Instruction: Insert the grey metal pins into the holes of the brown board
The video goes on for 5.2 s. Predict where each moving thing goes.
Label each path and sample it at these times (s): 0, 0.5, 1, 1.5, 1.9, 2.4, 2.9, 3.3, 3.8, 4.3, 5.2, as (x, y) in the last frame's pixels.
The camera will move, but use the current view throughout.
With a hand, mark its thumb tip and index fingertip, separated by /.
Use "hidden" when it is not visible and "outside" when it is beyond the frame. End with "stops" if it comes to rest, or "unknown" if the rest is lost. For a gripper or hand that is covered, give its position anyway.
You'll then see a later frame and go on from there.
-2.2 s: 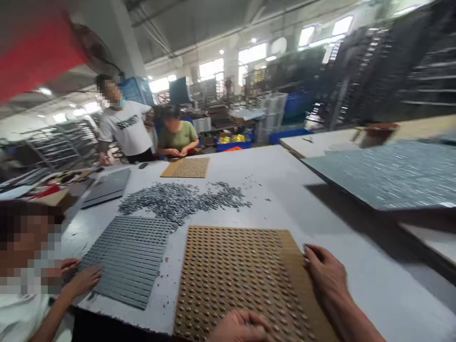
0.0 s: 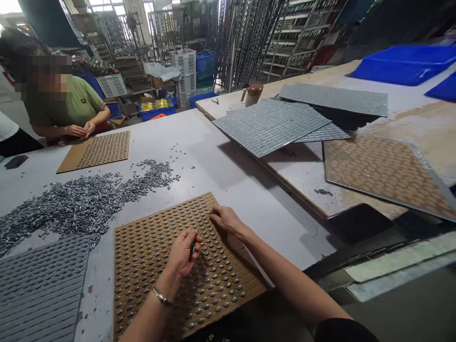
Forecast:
handful of grey metal pins: (192, 249) (192, 250) (199, 254) (194, 256) (191, 254) (193, 252) (204, 258) (196, 256) (196, 256) (207, 258) (198, 257)
left hand: (197, 229)/(196, 235) (198, 233)/(195, 235) (205, 235)/(205, 242) (200, 240)/(198, 240) (197, 238)/(196, 239) (200, 237)/(198, 237) (212, 241)/(210, 243) (201, 241)/(200, 242) (203, 243)/(202, 237) (214, 241)/(211, 243) (204, 240)/(203, 242)
right hand: (213, 215)/(210, 217) (212, 215)/(210, 212) (207, 241)/(203, 239) (218, 220)/(221, 222) (217, 217)/(213, 218) (215, 218)/(212, 217) (213, 237)/(211, 239) (221, 224)/(216, 222) (216, 221)/(214, 223) (214, 240)/(213, 242) (218, 227)/(214, 228)

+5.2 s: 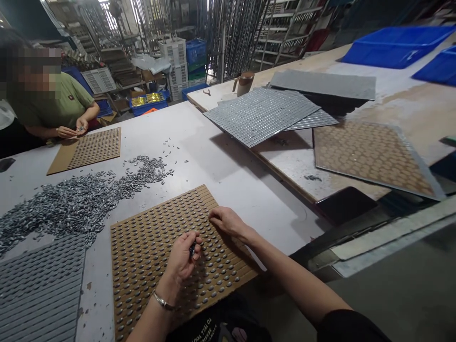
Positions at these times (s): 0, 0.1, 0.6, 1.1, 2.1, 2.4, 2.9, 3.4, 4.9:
handful of grey metal pins: (192, 249) (193, 249) (197, 251) (207, 259) (196, 258) (196, 256) (207, 256) (199, 254) (203, 261)
left hand: (198, 232)/(198, 234) (198, 231)/(199, 231) (202, 234)/(203, 237) (211, 239)/(210, 241) (201, 240)/(198, 241) (201, 239)/(199, 244) (211, 238)/(210, 241) (203, 236)/(201, 243) (211, 247)/(207, 244)
right hand: (212, 219)/(209, 220) (211, 217)/(208, 220) (210, 235)/(206, 234) (213, 243)/(210, 243) (216, 220)/(214, 224) (214, 219)/(215, 224) (214, 236)/(213, 238) (217, 225)/(215, 228) (218, 235)/(216, 236)

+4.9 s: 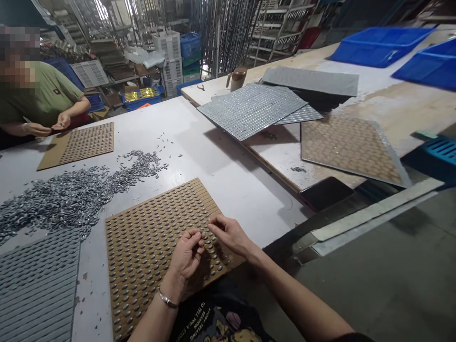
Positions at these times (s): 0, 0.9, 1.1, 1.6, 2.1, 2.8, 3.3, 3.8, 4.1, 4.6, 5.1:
handful of grey metal pins: (195, 248) (192, 247) (192, 249) (193, 248) (194, 248) (194, 246) (207, 256) (196, 251) (200, 253) (209, 262) (207, 265)
left hand: (202, 235)/(199, 233) (196, 229)/(195, 233) (195, 229)/(195, 236) (199, 231)/(196, 233) (200, 232)/(196, 233) (201, 231)/(197, 232) (212, 239)/(210, 240) (201, 234)/(199, 238) (197, 231)/(206, 236) (209, 239)/(220, 249) (220, 253)/(218, 259)
right hand: (210, 225)/(208, 225) (215, 225)/(213, 228) (220, 227)/(217, 229) (214, 223)/(211, 225) (212, 218)/(213, 219) (210, 213)/(211, 215) (218, 236)/(217, 239) (218, 226)/(217, 228) (214, 236)/(210, 235) (216, 255)/(212, 257) (222, 254)/(220, 255)

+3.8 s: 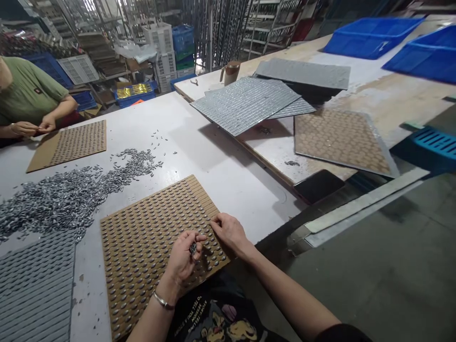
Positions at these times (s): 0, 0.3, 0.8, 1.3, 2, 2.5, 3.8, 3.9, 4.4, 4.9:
handful of grey metal pins: (193, 248) (197, 250) (206, 258) (204, 261) (201, 265) (213, 270) (201, 266) stops
small grey metal pin: hidden hidden hidden (217, 249) (214, 223) hidden hidden hidden hidden hidden
left hand: (197, 231)/(196, 235) (193, 228)/(203, 232) (206, 235)/(216, 245) (216, 249)/(215, 255) (207, 248)/(207, 248) (212, 247)/(218, 250) (205, 246)/(208, 246) (206, 246)/(207, 243) (220, 249)/(218, 258) (203, 242)/(205, 248)
right hand: (214, 222)/(214, 224) (210, 233)/(206, 232) (213, 251)/(209, 253) (218, 249)/(217, 250) (219, 224)/(217, 224) (217, 261)/(218, 265) (220, 229)/(218, 229) (219, 230)/(218, 227) (221, 252)/(219, 253) (223, 235)/(221, 238)

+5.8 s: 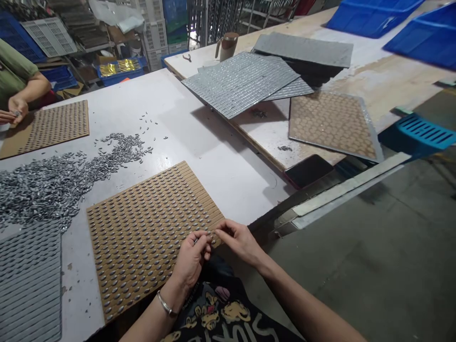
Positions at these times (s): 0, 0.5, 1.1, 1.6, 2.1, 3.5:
left hand: (207, 235)/(205, 235) (200, 236)/(201, 240) (204, 239)/(200, 238) (210, 244)/(207, 241) (204, 244)/(204, 245) (211, 251)/(209, 258)
right hand: (216, 231)/(216, 234) (214, 223)/(214, 226) (214, 223)/(213, 221) (221, 229)/(221, 233) stops

